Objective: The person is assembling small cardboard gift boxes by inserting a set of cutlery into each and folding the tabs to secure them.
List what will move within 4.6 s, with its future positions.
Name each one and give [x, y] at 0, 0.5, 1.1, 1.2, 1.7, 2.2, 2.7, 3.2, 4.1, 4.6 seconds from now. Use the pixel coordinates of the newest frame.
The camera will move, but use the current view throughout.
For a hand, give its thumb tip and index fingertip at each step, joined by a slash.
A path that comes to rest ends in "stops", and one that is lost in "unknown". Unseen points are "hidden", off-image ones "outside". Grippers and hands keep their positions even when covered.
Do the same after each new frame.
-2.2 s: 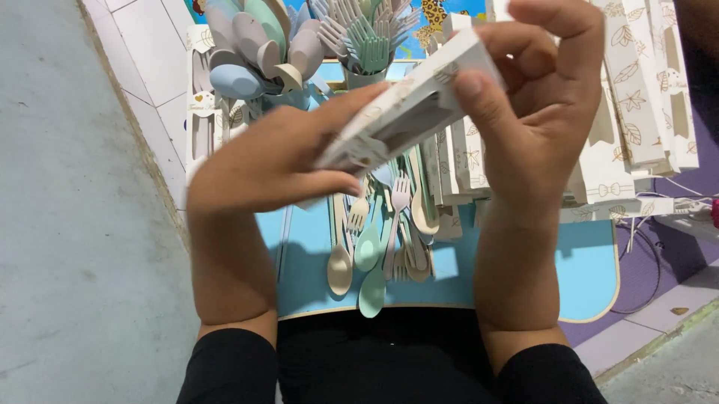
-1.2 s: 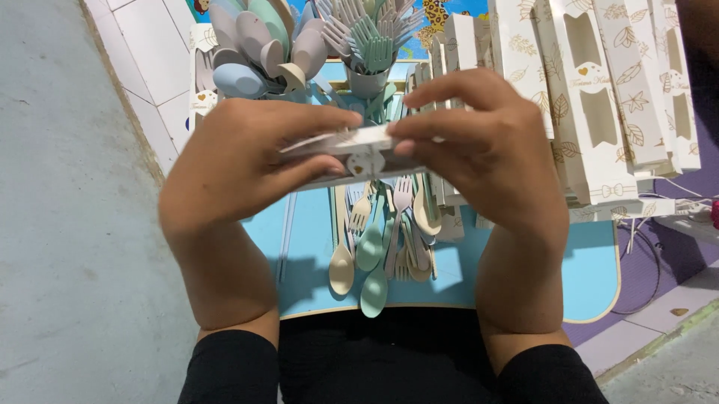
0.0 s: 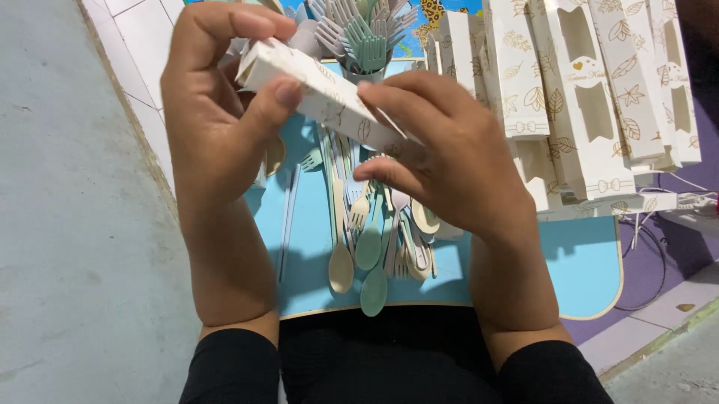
white gold-leaf gift box with pink cutlery: [343, 110] [353, 143] [364, 146] [366, 150] [377, 165] [374, 160] [365, 160] [368, 146] [375, 157] [382, 165]
left hand: [291, 80]/[267, 39] [346, 180]/[342, 81] [354, 184]/[354, 116] [346, 168]/[353, 117] [373, 186]/[364, 154] [377, 171]/[346, 155] [342, 147]/[334, 150] [349, 168]/[366, 123] [356, 159]/[360, 140] [378, 172]/[372, 152]
right hand: [354, 162]/[369, 88] [378, 152]/[367, 108] [400, 163]/[369, 112] [402, 165]/[372, 114] [399, 169]/[394, 146] [393, 170]/[388, 144] [401, 198]/[395, 129] [418, 164]/[412, 121] [400, 174]/[402, 139] [386, 179]/[399, 145]

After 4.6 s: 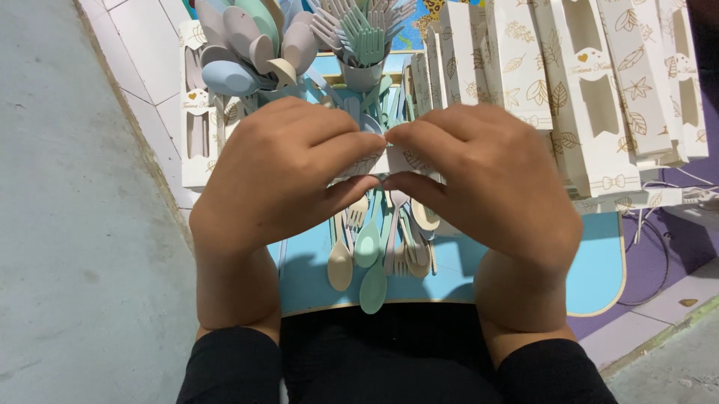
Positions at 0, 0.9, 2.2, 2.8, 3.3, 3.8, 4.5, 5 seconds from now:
white gold-leaf gift box with pink cutlery: [380, 160] [374, 150] [386, 138] [380, 131] [378, 128] [383, 126] [387, 122] [387, 109]
left hand: [376, 168]/[369, 148] [357, 171]/[341, 126] [352, 155]/[359, 126] [368, 158]/[343, 114] [368, 149]/[340, 117] [379, 149]/[347, 111] [382, 141]/[353, 105] [381, 136]/[353, 95]
right hand: [384, 175]/[396, 140] [409, 167]/[415, 130] [410, 168]/[416, 136] [402, 162]/[415, 126] [400, 157]/[415, 126] [404, 160]/[421, 123] [413, 161]/[434, 109] [424, 134]/[449, 87]

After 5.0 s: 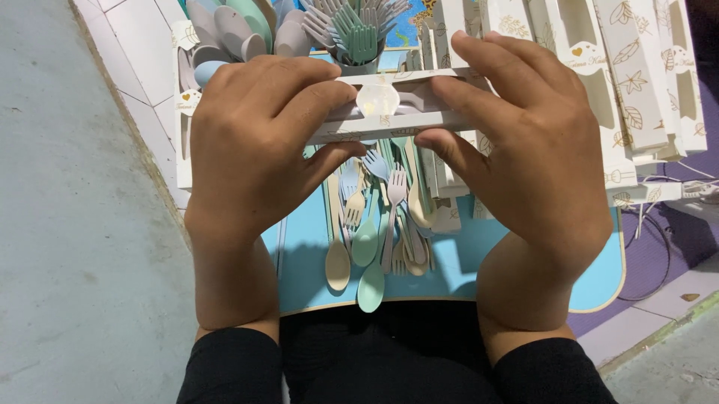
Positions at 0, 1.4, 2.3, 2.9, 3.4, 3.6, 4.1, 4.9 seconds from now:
white gold-leaf gift box with pink cutlery: [377, 108] [371, 106] [377, 106] [384, 144] [384, 212] [395, 200] [389, 184] [381, 182]
left hand: [373, 135]/[342, 94] [369, 128]/[334, 94] [381, 125]/[342, 97] [358, 164]/[352, 111] [391, 229]/[409, 197] [387, 218]/[405, 185] [382, 201]/[418, 150] [384, 192]/[403, 102]
right hand: [415, 132]/[440, 85] [434, 125]/[448, 89] [403, 134]/[413, 87] [410, 160]/[439, 116] [396, 270]/[401, 221] [399, 252]/[405, 182] [404, 227]/[399, 143] [370, 199]/[371, 117]

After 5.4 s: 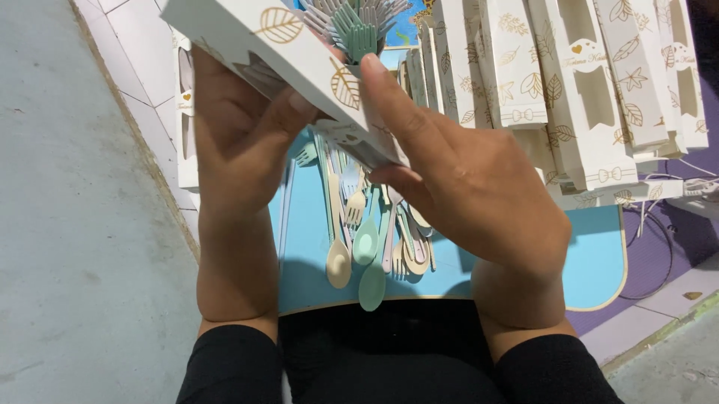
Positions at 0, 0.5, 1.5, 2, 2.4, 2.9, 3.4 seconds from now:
white gold-leaf gift box with pink cutlery: [326, 95] [372, 119] [398, 130] [412, 131] [159, 119] [170, 82] [179, 88]
left hand: [314, 91]/[279, 28] [364, 112]/[350, 26] [380, 120]/[380, 37] [408, 148]/[389, 36] [163, 96]/[110, 49] [141, 89]/[152, 113] [140, 68]/[137, 99]
right hand: [385, 166]/[378, 77] [363, 163]/[423, 36] [391, 109]/[425, 38] [419, 103]/[470, 30] [579, 88]/[611, 12] [639, 101]/[612, 30] outside/[686, 145]

